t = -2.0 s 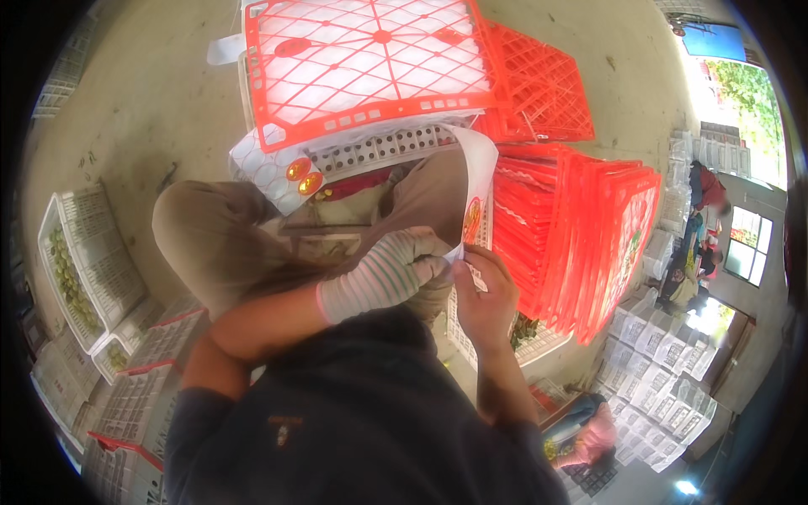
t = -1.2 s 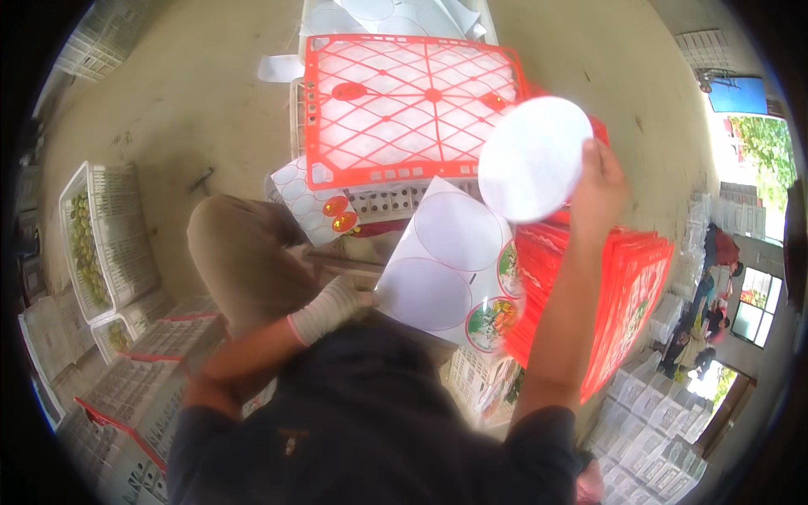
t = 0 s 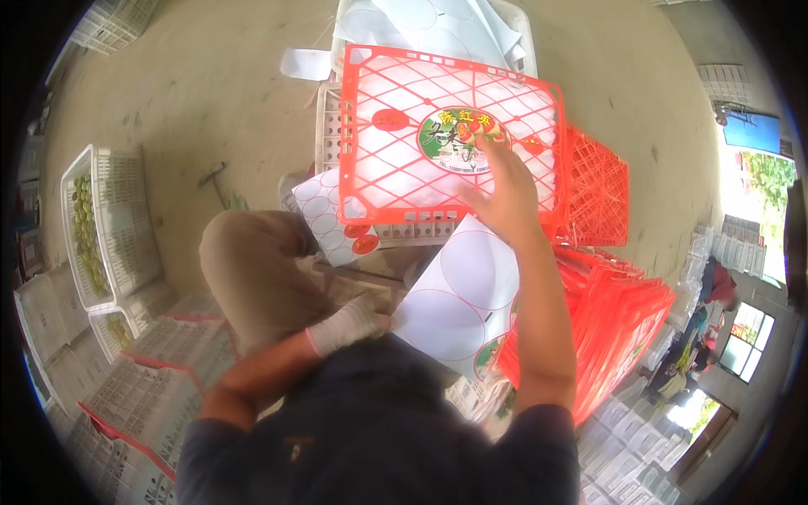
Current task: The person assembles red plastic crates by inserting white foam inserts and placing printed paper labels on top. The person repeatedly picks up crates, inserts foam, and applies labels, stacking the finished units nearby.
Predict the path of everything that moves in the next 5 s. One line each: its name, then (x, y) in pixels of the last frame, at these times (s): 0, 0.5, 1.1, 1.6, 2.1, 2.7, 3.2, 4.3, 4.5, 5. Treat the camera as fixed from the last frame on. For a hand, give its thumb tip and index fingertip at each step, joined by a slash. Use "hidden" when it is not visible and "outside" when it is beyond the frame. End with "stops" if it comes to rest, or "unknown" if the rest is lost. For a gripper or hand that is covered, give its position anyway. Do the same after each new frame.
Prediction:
red plastic lattice crate lid: (457, 136) (476, 102) (714, 194) (634, 354) (649, 347) stops
oval fruit label: (463, 139) (493, 96) (735, 207) (633, 361) (644, 353) stops
oval fruit label: (491, 359) (486, 357) (487, 349) (482, 356) (474, 354) (477, 360) (482, 358) stops
left hand: (397, 324)/(394, 324) (398, 324)/(398, 325) (392, 321)/(397, 319) (391, 326)/(388, 331) (379, 323)/(376, 322) (386, 322)/(387, 322) (399, 323)/(395, 325) stops
right hand: (452, 189)/(479, 138) (551, 169)/(546, 136) (718, 288)/(732, 270) (590, 394)/(611, 377) (566, 227)/(571, 208) (589, 241)/(589, 212) (581, 243)/(591, 210) (613, 235)/(609, 209) (615, 235)/(612, 211) (614, 243)/(612, 214)

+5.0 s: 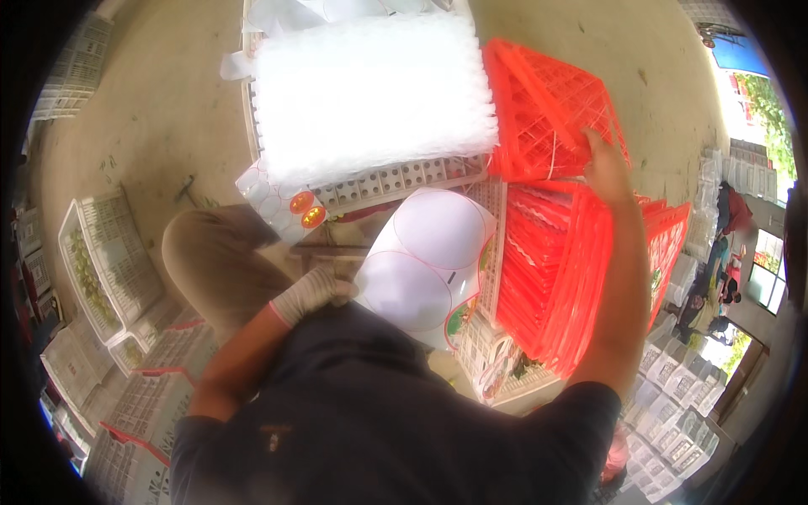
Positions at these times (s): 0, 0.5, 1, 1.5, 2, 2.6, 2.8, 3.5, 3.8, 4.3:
red plastic lattice crate lid: (564, 104) (575, 96) (395, 39) (381, 72) (376, 76) stops
large label backing sheet: (425, 268) (428, 267) (418, 276) (413, 277) (400, 276) (322, 247) (380, 82) (275, 118) (260, 130) (239, 143)
oval fruit label: hidden hidden hidden hidden (474, 274) (457, 270) (454, 121) (348, 110) (324, 120) (313, 122)
oval fruit label: (461, 321) (460, 319) (462, 317) (458, 336) (444, 329) (362, 332) (311, 117) (227, 156) (226, 165) (228, 170)
left hand: (356, 289)/(352, 295) (357, 294)/(357, 292) (359, 291)/(357, 292) (359, 291)/(356, 292) (331, 302)/(336, 300) (145, 247)/(167, 209) (154, 204)/(176, 160) (290, 189)/(289, 166) (305, 201)/(290, 179) (304, 213)/(292, 194)
right hand: (595, 160)/(584, 127) (587, 143)/(586, 111) (353, 174)/(329, 151) (328, 175)/(308, 156) (445, 217)/(460, 182) (490, 243)/(486, 228) (478, 126)/(468, 115) (330, 204)/(334, 171) (337, 195)/(338, 177) (347, 199)/(347, 187)

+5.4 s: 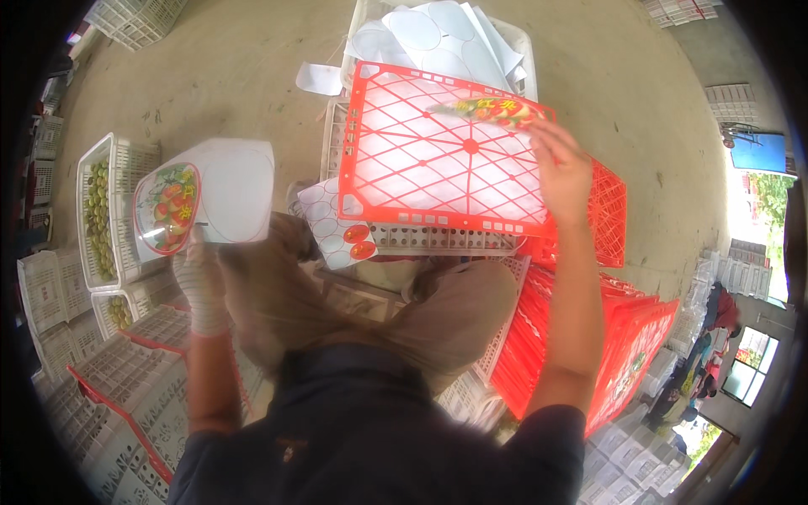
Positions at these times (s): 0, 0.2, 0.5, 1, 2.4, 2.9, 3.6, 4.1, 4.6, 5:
large label backing sheet: (212, 196) (224, 198) (229, 202) (224, 207) (445, 324) (455, 321) (487, 317) stops
oval fruit label: (486, 114) (469, 151) (463, 152) (471, 152) stops
oval fruit label: (168, 208) (180, 210) (182, 211) (179, 212) (469, 371) (467, 369) (461, 373) stops
small sticker backing sheet: (331, 225) (331, 225) (331, 225) (331, 225) (331, 225) (340, 223) (346, 227) (353, 236) (359, 259) (368, 253)
small red oval sticker: (356, 234) (356, 234) (356, 234) (356, 234) (356, 234) (360, 234) (365, 263) (375, 257) (388, 269) (394, 269)
small red oval sticker: (362, 250) (362, 250) (362, 250) (362, 250) (362, 250) (366, 249) (361, 291) (362, 283) (381, 296) (386, 296)
left hand: (212, 245)/(193, 220) (215, 240)/(200, 221) (217, 241)/(205, 225) (211, 239)/(206, 228) (370, 289)/(372, 287) (349, 249)/(341, 254) (309, 282)/(306, 256) (345, 268)/(348, 250) (369, 279)/(371, 261) (374, 280)/(375, 262)
right hand: (534, 142)/(531, 129) (506, 172)/(496, 157) (461, 155)/(476, 132) (443, 142)/(476, 128) (489, 298)/(512, 277) (469, 298)/(485, 277) (388, 270)/(385, 260) (391, 262)/(399, 248) (387, 279)/(387, 263) (390, 277)/(397, 267)

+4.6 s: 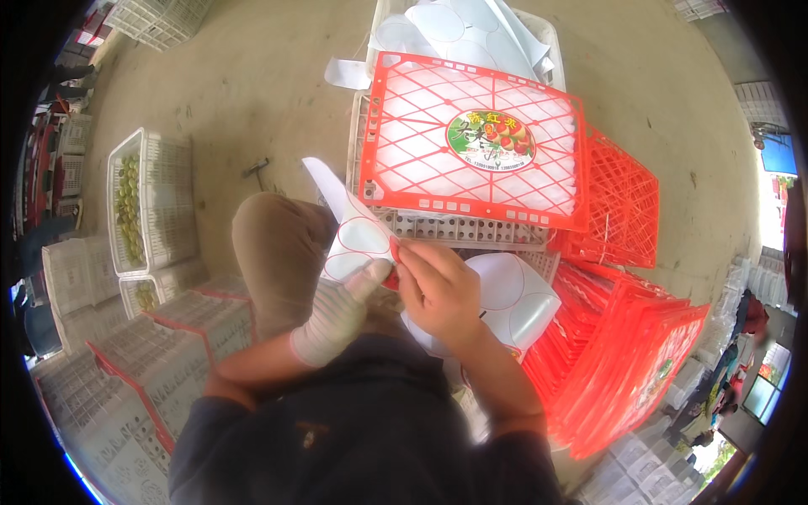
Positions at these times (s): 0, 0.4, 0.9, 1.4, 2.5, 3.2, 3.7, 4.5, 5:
small sticker backing sheet: (353, 230) (360, 224) (363, 225) (375, 217) (381, 202) (397, 212) (372, 209) (308, 221) (356, 206)
small red oval sticker: (395, 249) (403, 249) (411, 250) (418, 251) (552, 151) stops
small red oval sticker: (390, 278) (395, 278) (402, 278) (407, 278) (407, 252) (417, 239) (415, 245) (406, 127) (405, 122)
left hand: (383, 263)/(388, 245) (389, 265)/(390, 246) (394, 271)/(397, 257) (394, 255)/(398, 236) (382, 235)/(389, 220) (392, 249)/(402, 240) (399, 254)/(409, 244) (302, 240)/(313, 241) (359, 281)/(370, 242)
right hand: (402, 264)/(402, 247) (406, 262)/(412, 252) (413, 258)/(415, 252) (428, 255)/(428, 252) (429, 235)/(422, 223) (415, 256)/(424, 238) (424, 253)/(425, 243) (393, 144)/(401, 135) (384, 206)/(376, 200)

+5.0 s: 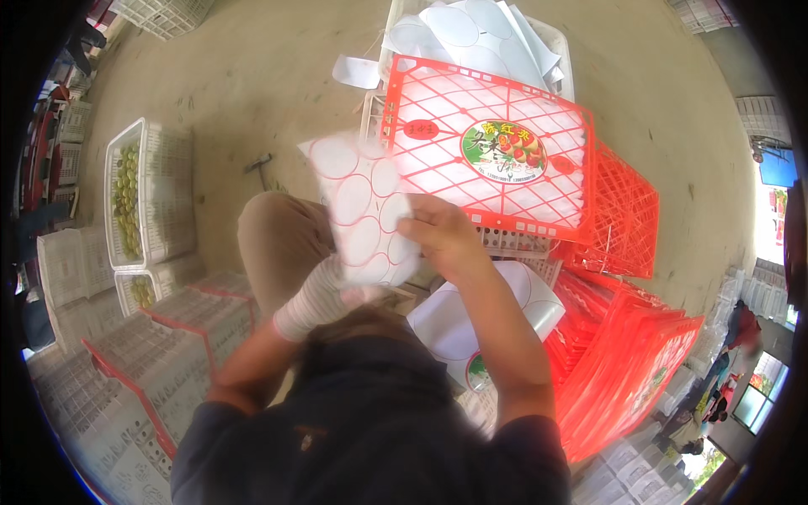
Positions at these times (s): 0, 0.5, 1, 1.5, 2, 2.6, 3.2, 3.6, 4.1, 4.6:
red plastic lattice crate lid: (499, 149) (499, 149) (497, 151) (510, 134) (711, 162) (655, 387) stops
red plastic lattice crate lid: (621, 215) (621, 215) (621, 215) (621, 215) (621, 215) (621, 215) (623, 219) (648, 197) (528, 148) (507, 154)
oval fruit label: (504, 150) (504, 150) (501, 151) (517, 133) (735, 177) (654, 397) (659, 390) stops
small sticker backing sheet: (364, 208) (405, 33) (475, 36) (484, 41) stops
small red oval sticker: (562, 164) (562, 164) (562, 164) (574, 149) hidden hidden hidden hidden hidden hidden
small red oval sticker: (420, 129) (420, 129) (418, 129) (430, 109) hidden hidden hidden hidden hidden hidden
left hand: (376, 289)/(384, 249) (412, 30)/(403, 27) (437, 39)/(432, 40) outside (414, 306)/(438, 300) (452, 299)/(462, 296) (421, 299)/(437, 291) (430, 299)/(442, 292) (355, 206)/(355, 187) (357, 219)/(358, 208)
right hand: (400, 214)/(391, 206) (479, 211)/(493, 189) (476, 222)/(474, 199) (507, 200)/(503, 174) (732, 269)/(748, 241) (616, 410)/(632, 402) (585, 242)/(592, 226) (601, 240)/(620, 213) (424, 221)/(420, 190) (413, 219)/(419, 190)

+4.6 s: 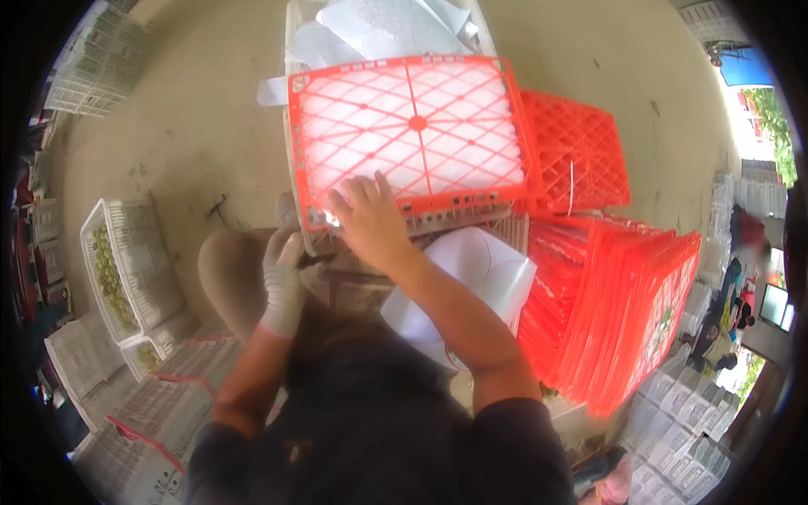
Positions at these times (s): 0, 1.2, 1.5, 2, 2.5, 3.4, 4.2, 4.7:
large label backing sheet: (467, 288) (465, 211) (383, 177) (256, 196) (247, 225) (215, 149) (192, 209) outside
oval fruit label: hidden (467, 317) (447, 293) (370, 199) (348, 191) (405, 162) (415, 120) (407, 129)
left hand: (295, 236)/(296, 225) (380, 305)/(423, 271) (352, 296)/(370, 271) (329, 239)/(329, 216) (334, 245)/(335, 230) (255, 247)/(245, 226) (193, 244)/(183, 240) outside
right hand: (343, 219)/(338, 190) (552, 230)/(532, 188) (529, 138)/(529, 108) (357, 243)/(365, 222) (364, 240)/(366, 223) (454, 156)/(437, 150) (384, 121)/(415, 95) (367, 126)/(405, 95)

